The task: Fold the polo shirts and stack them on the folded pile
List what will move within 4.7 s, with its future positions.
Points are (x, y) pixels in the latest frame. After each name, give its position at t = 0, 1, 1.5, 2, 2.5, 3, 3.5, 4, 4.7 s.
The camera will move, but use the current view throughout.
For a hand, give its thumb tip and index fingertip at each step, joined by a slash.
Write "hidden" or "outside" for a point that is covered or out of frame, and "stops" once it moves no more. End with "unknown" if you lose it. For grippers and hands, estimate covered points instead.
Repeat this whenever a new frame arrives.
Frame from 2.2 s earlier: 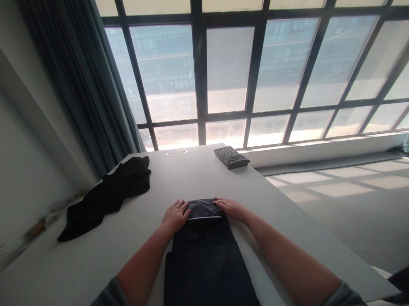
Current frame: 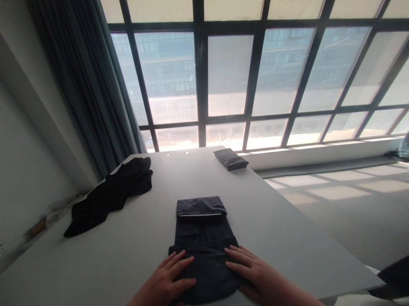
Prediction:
dark navy polo shirt: (204, 247) (201, 246) (202, 250) (202, 243) (201, 235) (201, 226) (199, 222) stops
left hand: (181, 303)/(200, 281) (177, 286)/(184, 285) (175, 301)/(195, 273) (176, 273)/(193, 263) (176, 239)/(183, 232) (177, 215)/(181, 213) (181, 210)/(179, 203) (179, 206)/(179, 206) (179, 207)/(179, 205)
right hand: (242, 288)/(223, 266) (253, 294)/(223, 273) (246, 275)/(222, 258) (235, 279)/(217, 257) (227, 233)/(231, 246) (217, 208)/(216, 210) (214, 205)/(213, 204) (212, 201)/(211, 202) (211, 201)/(210, 201)

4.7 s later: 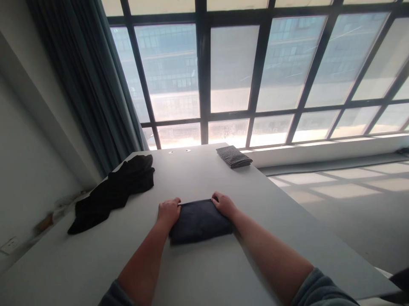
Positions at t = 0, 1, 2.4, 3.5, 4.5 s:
left hand: (180, 206)/(180, 204) (198, 219)/(195, 208) (174, 204)/(174, 198) (174, 207)/(175, 204) (172, 199)/(169, 196)
right hand: (213, 200)/(212, 200) (206, 208)/(205, 200) (215, 198)/(211, 197) (212, 204)/(214, 198) (213, 199)/(213, 197)

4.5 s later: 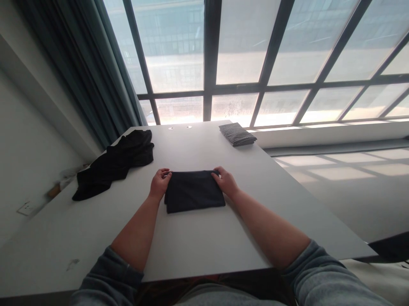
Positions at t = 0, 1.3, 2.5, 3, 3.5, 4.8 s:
left hand: (172, 172)/(169, 170) (169, 183)/(169, 187) (173, 200)/(171, 202) (172, 197)/(171, 200) (171, 197)/(170, 201) (195, 182)/(192, 175)
right hand: (212, 174)/(213, 172) (212, 179)/(213, 175) (183, 191)/(175, 192) (177, 190)/(172, 194) (173, 191)/(171, 191) (203, 187)/(201, 177)

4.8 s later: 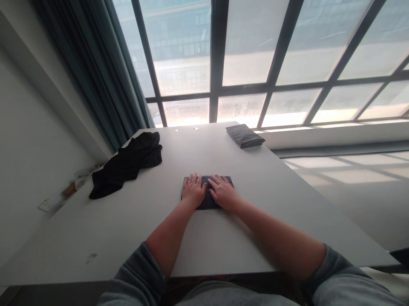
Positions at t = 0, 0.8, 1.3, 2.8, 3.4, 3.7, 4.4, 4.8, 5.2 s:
dark navy polo shirt: (208, 194) (209, 192) (206, 186) (203, 185) (204, 182) (203, 180) (205, 184) (206, 195) (204, 193)
left hand: (204, 183)/(200, 175) (191, 184)/(187, 180) (190, 177)/(188, 175) (197, 185)/(190, 176) (202, 201)/(206, 187) (192, 196)/(202, 184) (176, 170)/(177, 173) (182, 180)/(182, 183) (186, 182)/(188, 179)
right hand: (211, 188)/(209, 178) (222, 177)/(223, 175) (224, 171)/(224, 167) (211, 181)/(213, 172) (215, 199)/(205, 184) (218, 188)/(206, 181) (226, 169)/(226, 172) (221, 178)/(222, 182) (218, 185)/(213, 182)

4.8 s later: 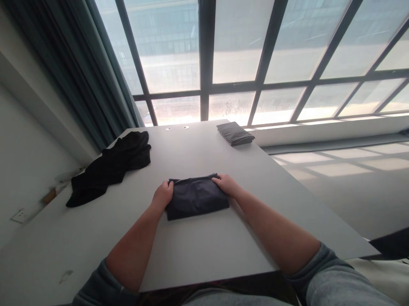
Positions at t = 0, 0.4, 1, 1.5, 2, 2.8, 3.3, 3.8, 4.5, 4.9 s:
dark navy polo shirt: (196, 196) (194, 195) (189, 202) (194, 201) (218, 163) (210, 145) (200, 109) (234, 130) stops
left hand: (172, 182)/(171, 185) (175, 184)/(177, 181) (184, 186)/(185, 183) (182, 181)/(184, 183) (188, 190)/(188, 195) (187, 192)/(190, 189) (188, 194)/(192, 187) (188, 192)/(191, 187) (191, 183)/(190, 173) (172, 173)/(167, 167)
right hand: (212, 178)/(213, 183) (208, 186)/(203, 182) (201, 196)/(194, 187) (207, 182)/(197, 177) (214, 146)/(205, 143) (205, 130)/(205, 128) (211, 103)/(210, 97) (241, 135)/(242, 133) (231, 153)/(238, 146) (222, 165)/(226, 160)

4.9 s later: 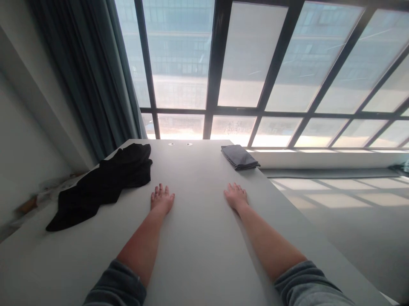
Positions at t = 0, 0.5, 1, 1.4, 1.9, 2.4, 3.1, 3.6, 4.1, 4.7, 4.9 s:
black polo shirt: (125, 169) (124, 170) (133, 177) (164, 205) (167, 202) (185, 199) (185, 195) stops
left hand: (173, 195)/(168, 187) (143, 187)/(144, 185) (163, 194)/(166, 187) (197, 224)/(204, 214) (192, 247)/(197, 212) (189, 230)/(192, 218) (177, 206)/(179, 206) (178, 212)/(179, 209) (190, 218)/(191, 217) (186, 209)/(180, 211) (185, 209)/(181, 204)
right hand: (226, 191)/(230, 184) (200, 229)/(201, 213) (186, 224)/(191, 206) (200, 214)/(197, 202) (207, 205)/(206, 207) unknown

